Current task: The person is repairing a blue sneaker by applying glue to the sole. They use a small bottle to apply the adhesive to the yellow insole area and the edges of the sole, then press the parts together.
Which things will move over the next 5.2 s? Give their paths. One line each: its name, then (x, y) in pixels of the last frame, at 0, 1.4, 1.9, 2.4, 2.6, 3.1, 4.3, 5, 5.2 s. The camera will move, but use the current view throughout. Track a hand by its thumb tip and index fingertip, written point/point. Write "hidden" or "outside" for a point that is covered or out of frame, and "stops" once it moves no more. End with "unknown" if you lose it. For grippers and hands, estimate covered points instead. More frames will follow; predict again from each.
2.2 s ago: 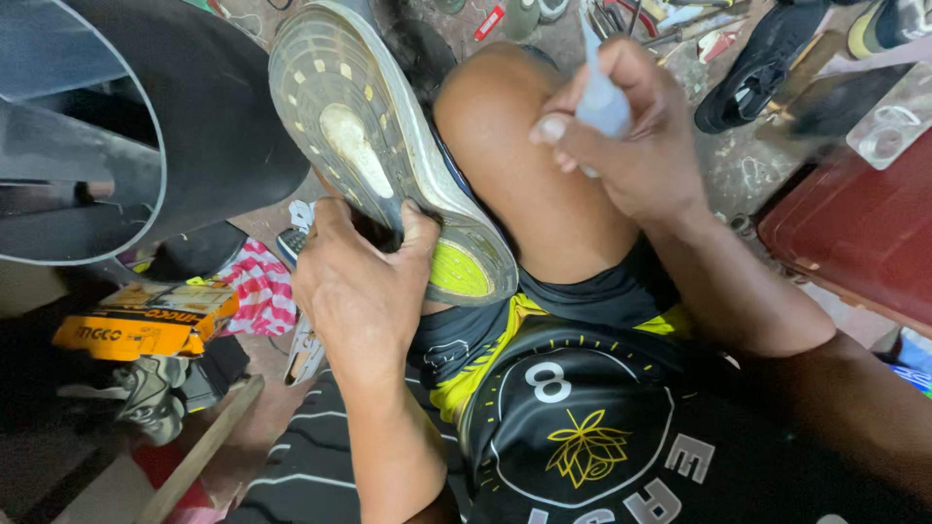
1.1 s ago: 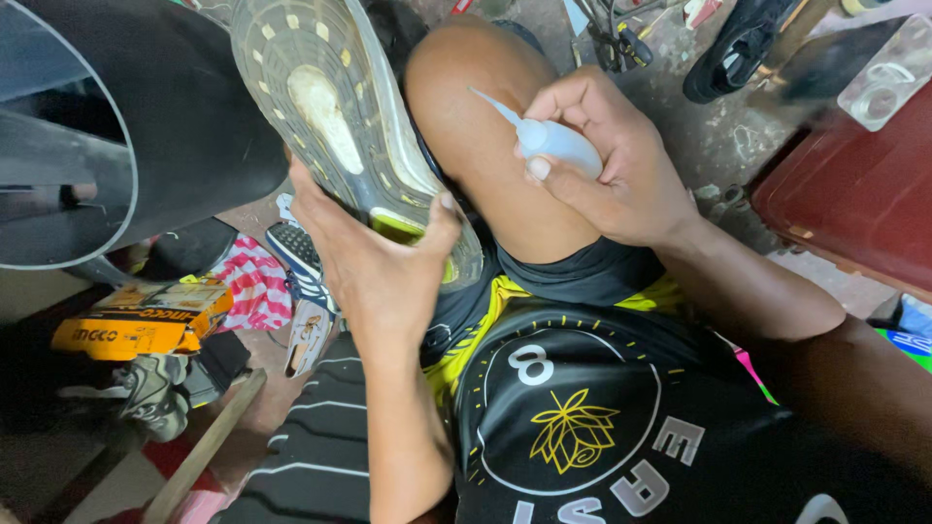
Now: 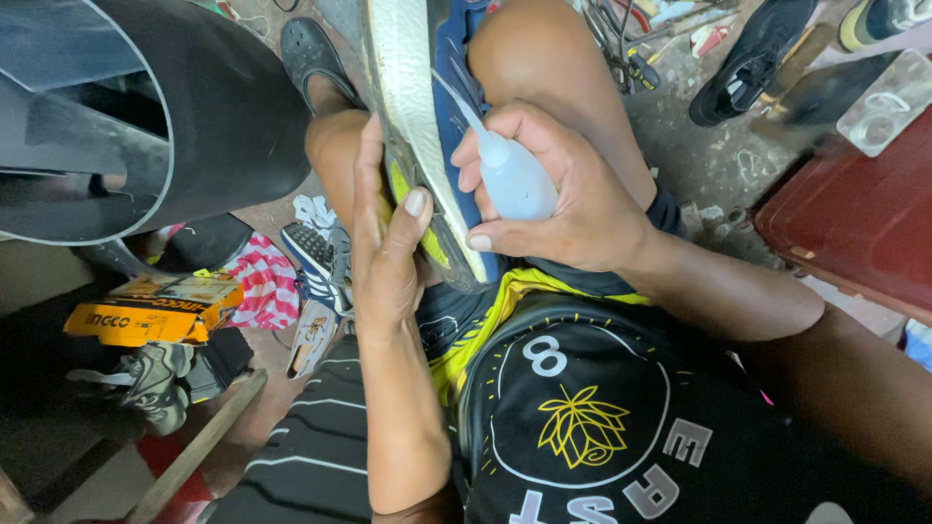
blue sneaker with white midsole: (425, 124) (423, 132) (423, 136) (427, 122) (428, 119) (433, 110) (441, 51) (431, 77) (420, 97)
small translucent glue bottle: (514, 178) (607, 246) (614, 262) (609, 164) (618, 123) (606, 47) (645, 105) (640, 84) (640, 84)
left hand: (426, 200)/(381, 114) (502, 223)/(395, 152) (494, 229)/(392, 158) (489, 184)/(401, 148) (508, 176)/(396, 138) (477, 83)/(478, 35) (481, 89)/(485, 52) (488, 97)/(486, 58) (488, 111)/(486, 63)
right hand: (477, 245)/(467, 160) (576, 260)/(601, 212) (584, 269)/(605, 226) (561, 187)/(607, 125) (558, 151)/(619, 77) (563, 73)/(594, 3) (628, 87)/(639, 78) (599, 126)/(599, 98) (512, 119)/(516, 86)

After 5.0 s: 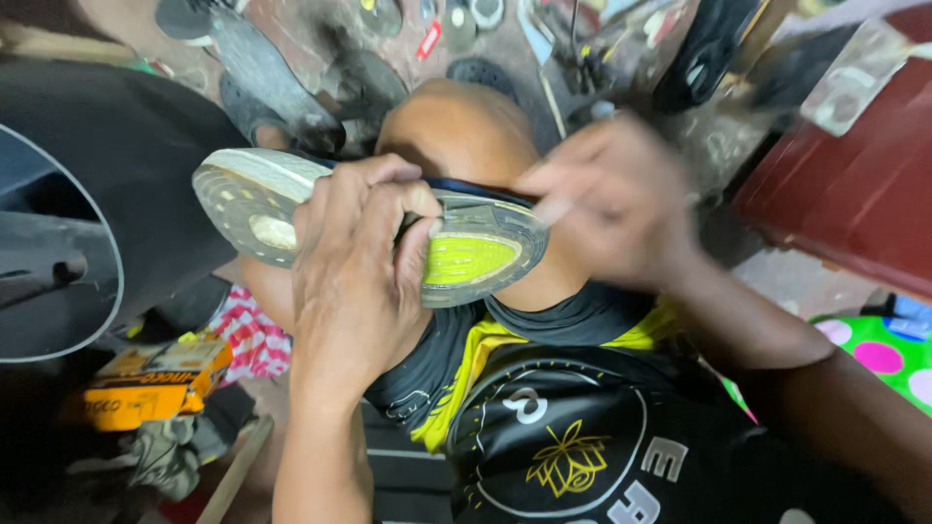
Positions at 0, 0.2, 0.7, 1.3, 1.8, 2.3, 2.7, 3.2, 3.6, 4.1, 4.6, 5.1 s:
blue sneaker with white midsole: (371, 226) (365, 240) (358, 235) (345, 220) (349, 223) (346, 217) (347, 219) (352, 223) (355, 232) (367, 239) (369, 251) (363, 235)
left hand: (433, 226)/(423, 200) (435, 238)/(424, 202) (429, 235)/(422, 189) (441, 236)/(434, 218) (438, 226)/(431, 214) (443, 220)/(433, 211) (432, 220)/(425, 211) (437, 209)/(424, 201) (444, 213)/(429, 191) (422, 207)/(426, 193) (435, 266)/(432, 248) (451, 289)/(436, 272)
right hand: (553, 206)/(548, 183) (462, 236)/(458, 217) (475, 205)/(469, 202) (470, 216)/(466, 213) (470, 212)/(476, 208) (474, 213)/(476, 211) (471, 221)/(479, 203) (470, 220)/(474, 147) (484, 212)/(473, 172) (495, 216)/(477, 188) (511, 240)/(490, 210) (482, 291)/(492, 276)

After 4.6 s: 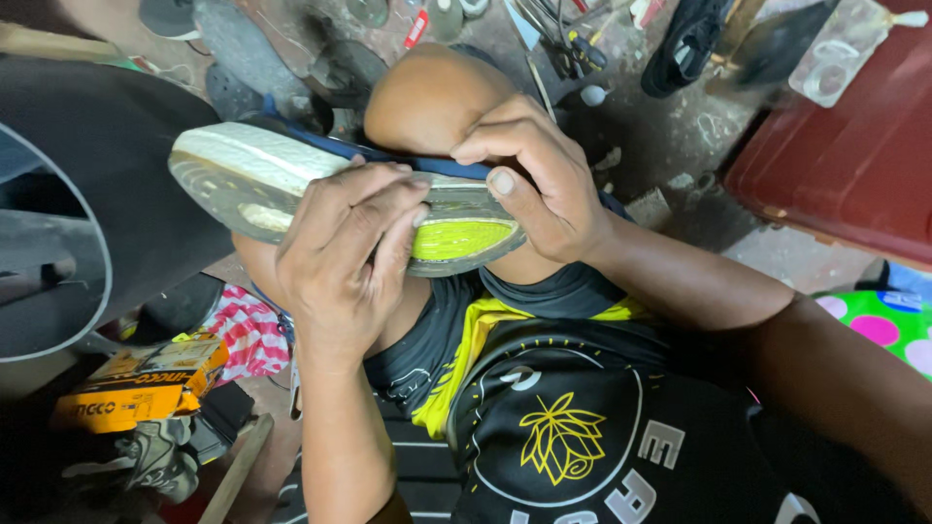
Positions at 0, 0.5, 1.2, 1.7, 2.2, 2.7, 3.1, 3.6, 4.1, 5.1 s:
blue sneaker with white midsole: (349, 192) (344, 177) (351, 177) (353, 170) (347, 177) (327, 181) (325, 184) (334, 185) stops
small translucent glue bottle: (593, 95) (593, 95) (593, 95) (593, 95) (593, 95) (594, 60) (586, 66) (557, 215) (541, 223) (576, 218)
left hand: (417, 208)/(412, 186) (434, 232)/(417, 211) (444, 244)/(424, 241) (430, 241)/(419, 239) (423, 247)/(412, 246) (436, 256)/(415, 253) (432, 240)/(415, 242) (435, 238)/(425, 240) (442, 237)/(427, 244) (439, 244)/(431, 245)
right hand: (491, 178)/(470, 150) (467, 237)/(474, 216) (470, 253)/(475, 237) (619, 147)/(626, 138) (580, 109)/(581, 78) (582, 53)/(596, 40) (590, 106)/(595, 45) (570, 237)/(566, 182) (554, 233)/(543, 183) (577, 240)/(574, 179)

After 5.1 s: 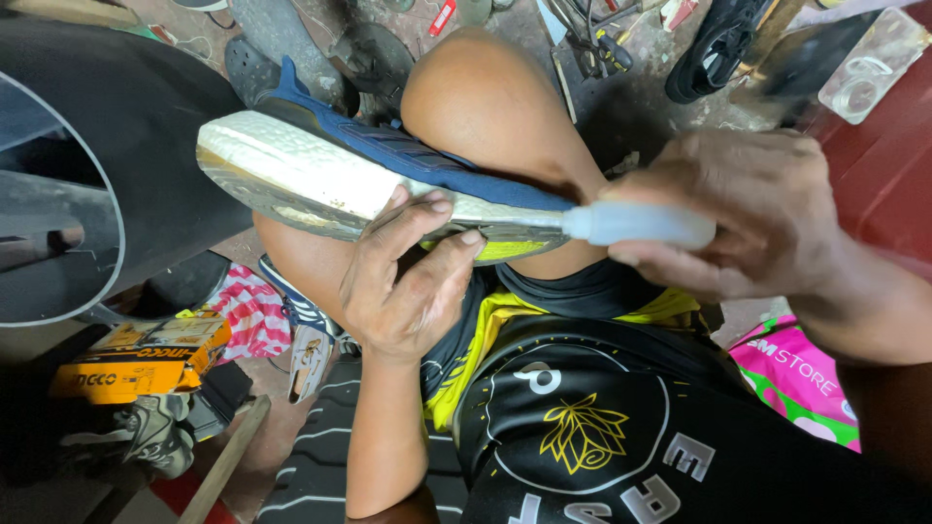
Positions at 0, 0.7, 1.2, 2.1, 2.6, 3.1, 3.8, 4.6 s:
blue sneaker with white midsole: (376, 178) (389, 174) (404, 183) (400, 180) (401, 181) (392, 187) (379, 185) (378, 180)
small translucent glue bottle: (638, 226) (616, 171) (626, 175) (625, 170) (616, 163) (608, 173) (620, 246) (610, 255)
left hand: (473, 241)/(466, 241) (476, 212)/(445, 178) (446, 220)/(441, 195) (473, 241)/(454, 238) (481, 250)/(460, 251) (480, 256)/(445, 251) (488, 267)/(459, 276) (496, 258)/(470, 265)
right hand: (619, 247)/(622, 184) (613, 183)/(589, 156) (617, 189)/(587, 167) (618, 188)/(586, 170) (614, 182)/(583, 171) (603, 196)/(580, 173) (601, 281)/(590, 217) (595, 290)/(585, 226)

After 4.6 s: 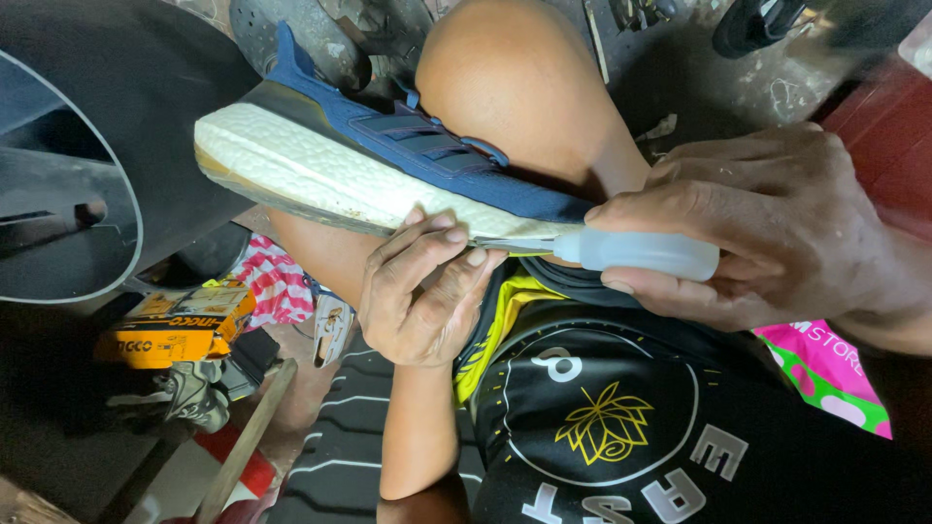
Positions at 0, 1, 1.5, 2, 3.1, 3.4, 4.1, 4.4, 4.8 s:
blue sneaker with white midsole: (376, 163) (401, 170) (398, 167) (387, 158) (381, 165) (387, 161) (379, 158) (379, 170) (377, 167)
small translucent glue bottle: (638, 253) (670, 158) (684, 152) (681, 132) (660, 128) (659, 129) (682, 203) (706, 159) (699, 108)
left hand: (508, 244)/(479, 256) (474, 217)/(450, 188) (507, 220)/(499, 202) (526, 241)/(527, 229) (539, 244)/(504, 241) (545, 240)/(504, 238) (539, 246)/(499, 237) (536, 281)/(474, 208) (512, 272)/(530, 220)
right hand: (619, 284)/(609, 212) (665, 171)/(645, 143) (679, 165)/(655, 137) (680, 139)/(650, 117) (661, 135)/(636, 117) (659, 135)/(635, 117) (665, 224)/(655, 171) (704, 170)/(680, 131) (737, 103)/(697, 91)

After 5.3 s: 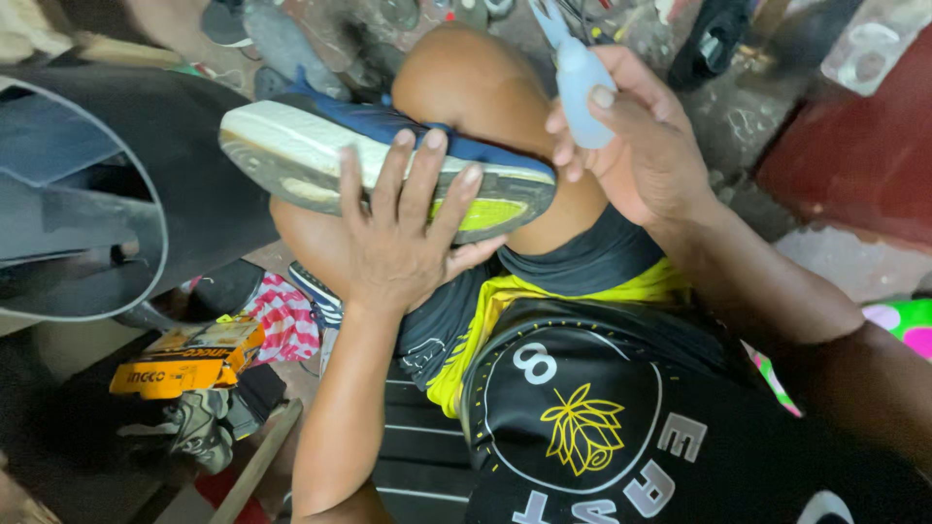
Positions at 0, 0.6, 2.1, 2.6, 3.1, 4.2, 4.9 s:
blue sneaker with white midsole: (382, 167) (240, 12) (494, 202) stops
small translucent glue bottle: (584, 95) (692, 9) hidden hidden hidden hidden hidden
blue sneaker with white midsole: hidden (466, 162) (503, 166) (446, 35) (384, 66) (340, 77) (346, 111)
left hand: (501, 236)/(473, 164) (173, 94)/outside (494, 158)/(444, 160) (453, 104)/(396, 60) (435, 179)/(323, 137) (353, 176)/(370, 118) (379, 177)/(360, 125)
right hand: (600, 96)/(576, 74) (691, 24)/(685, 8) (614, 138)/(613, 137) (636, 51)/(606, 34) (452, 106)/(436, 113) (465, 179)/(483, 158) (403, 127)/(403, 118)

